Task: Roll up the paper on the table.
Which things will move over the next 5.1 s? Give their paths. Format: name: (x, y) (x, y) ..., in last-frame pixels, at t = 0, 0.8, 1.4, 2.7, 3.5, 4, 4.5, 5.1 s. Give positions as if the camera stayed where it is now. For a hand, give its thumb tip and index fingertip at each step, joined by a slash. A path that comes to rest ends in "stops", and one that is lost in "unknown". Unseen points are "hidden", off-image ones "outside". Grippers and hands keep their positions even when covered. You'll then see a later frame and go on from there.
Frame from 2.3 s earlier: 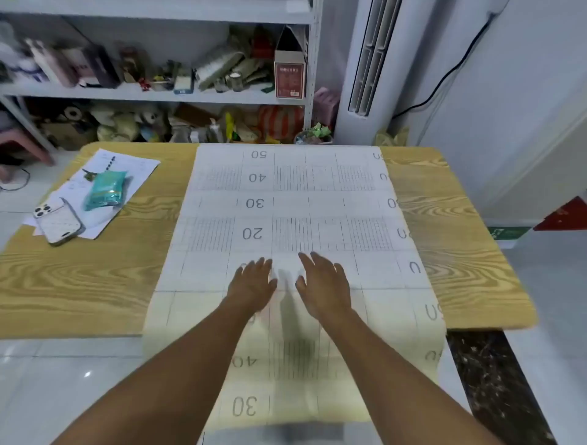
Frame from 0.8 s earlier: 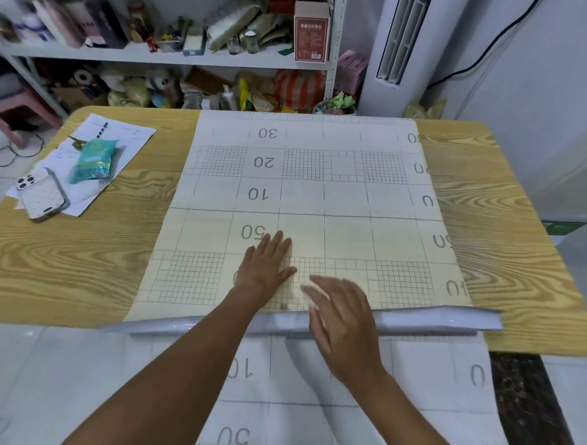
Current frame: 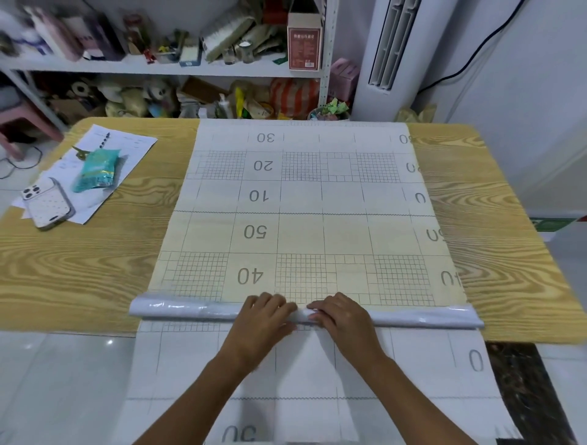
white grid-printed paper sheet: (305, 234) (304, 227) (306, 223) (305, 221) stops
left hand: (291, 334)/(294, 309) (277, 318)/(288, 296) (283, 296)/(283, 289) (275, 287)/(278, 283) (266, 298)/(270, 286) (263, 298)/(268, 278) (266, 291)/(265, 284) (257, 283)/(264, 275)
right hand: (312, 309)/(311, 307) (317, 306)/(320, 296) (317, 301)/(322, 291) (322, 298)/(328, 288) (325, 293)/(328, 279) (324, 299)/(327, 285) (327, 282)/(326, 285) (328, 290)/(331, 286)

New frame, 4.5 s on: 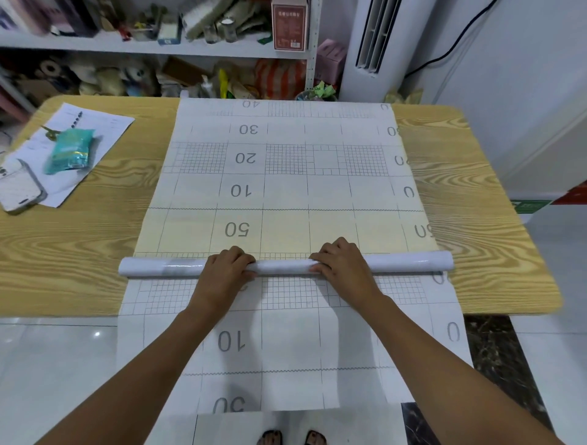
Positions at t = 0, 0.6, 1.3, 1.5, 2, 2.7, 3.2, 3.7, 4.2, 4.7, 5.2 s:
left hand: (251, 272)/(250, 265) (242, 264)/(249, 256) (245, 274)/(249, 261) (243, 268)/(249, 263) (250, 264)/(247, 258) (250, 276)/(248, 266) (245, 266)/(245, 267) (240, 283)/(243, 265) (238, 272)/(238, 276) (240, 289)/(240, 257) (240, 281)/(237, 268)
right hand: (312, 261)/(312, 264) (313, 268)/(316, 265) (318, 260)/(323, 265) (312, 268)/(319, 260) (314, 274)/(323, 264) (318, 269)/(322, 257) (317, 275)/(323, 267) (322, 265)/(324, 256) (317, 281)/(325, 264) (324, 270)/(326, 261) (329, 263)/(327, 264)

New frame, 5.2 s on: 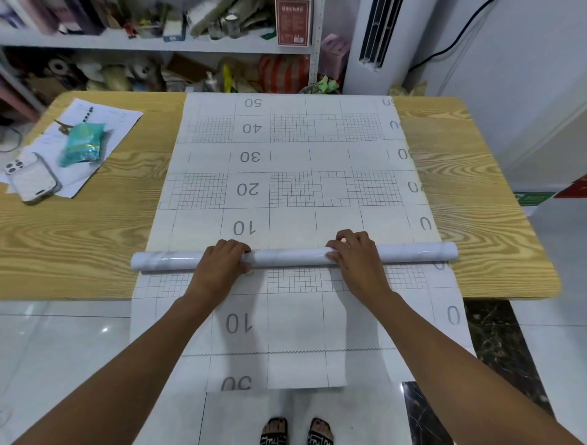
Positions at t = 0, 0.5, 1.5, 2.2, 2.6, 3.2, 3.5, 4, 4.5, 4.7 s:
left hand: (247, 266)/(244, 254) (238, 259)/(245, 245) (240, 258)/(243, 251) (244, 261)/(241, 237) (245, 269)/(245, 247) (239, 258)/(239, 249) (232, 254)/(236, 246) (234, 260)/(232, 238) (226, 265)/(229, 250) (227, 260)/(230, 236)
right hand: (332, 249)/(330, 250) (326, 267)/(333, 252) (330, 252)/(332, 248) (333, 258)/(336, 248) (334, 250)/(334, 251) (326, 265)/(335, 245) (329, 255)/(336, 244) (330, 243)/(330, 237) (323, 263)/(332, 244) (327, 257)/(334, 247)

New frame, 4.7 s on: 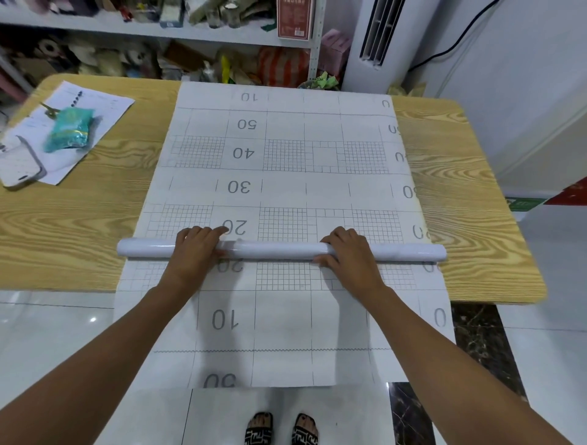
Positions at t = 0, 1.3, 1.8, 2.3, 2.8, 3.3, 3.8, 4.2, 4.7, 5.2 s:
left hand: (215, 255)/(220, 231) (232, 273)/(225, 238) (224, 265)/(225, 247) (226, 249)/(226, 232) (229, 273)/(224, 237) (217, 262)/(216, 245) (218, 261)/(218, 238) (223, 272)/(218, 246) (224, 260)/(220, 246) (228, 276)/(224, 243)
right hand: (317, 255)/(325, 245) (318, 264)/(331, 249) (323, 255)/(330, 252) (316, 269)/(327, 248) (318, 258)/(325, 245) (312, 257)/(318, 237) (316, 259)/(325, 246) (321, 250)/(326, 245) (315, 266)/(327, 246) (322, 257)/(327, 250)

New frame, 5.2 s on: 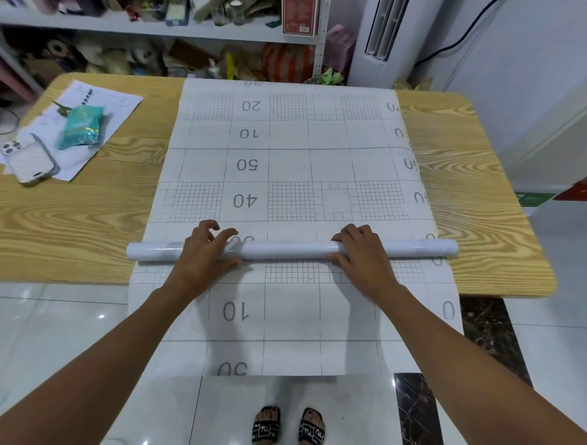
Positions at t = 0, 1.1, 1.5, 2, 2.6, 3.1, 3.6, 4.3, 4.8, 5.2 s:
left hand: (238, 269)/(233, 237) (231, 258)/(226, 241) (231, 274)/(227, 248) (232, 259)/(229, 246) (231, 251)/(227, 232) (229, 267)/(225, 243) (226, 255)/(224, 241) (228, 259)/(220, 246) (226, 267)/(219, 248) (225, 262)/(221, 247)
right hand: (330, 250)/(335, 244) (325, 263)/(332, 245) (330, 258)/(334, 247) (323, 265)/(334, 238) (330, 256)/(338, 245) (332, 252)/(336, 233) (331, 255)/(338, 246) (334, 256)/(341, 247) (336, 252)/(341, 236) (338, 249)/(347, 247)

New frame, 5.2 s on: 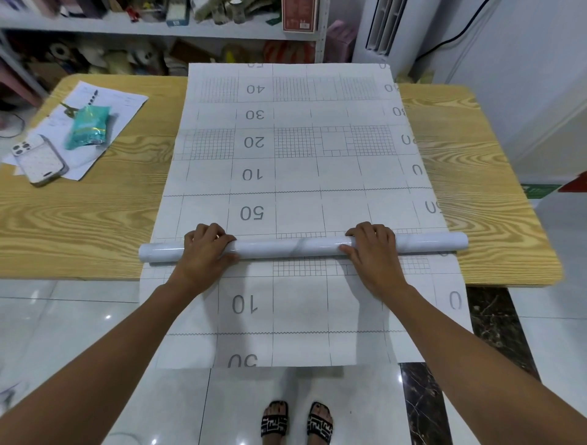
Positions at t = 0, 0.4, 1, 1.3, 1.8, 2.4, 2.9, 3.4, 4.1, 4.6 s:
right hand: (344, 241)/(353, 239) (335, 257)/(348, 235) (339, 251)/(347, 241) (344, 248)/(347, 234) (344, 248)/(350, 234) (343, 253)/(350, 239) (347, 245)/(349, 232) (347, 241)/(350, 230) (341, 252)/(353, 236) (349, 244)/(350, 233)

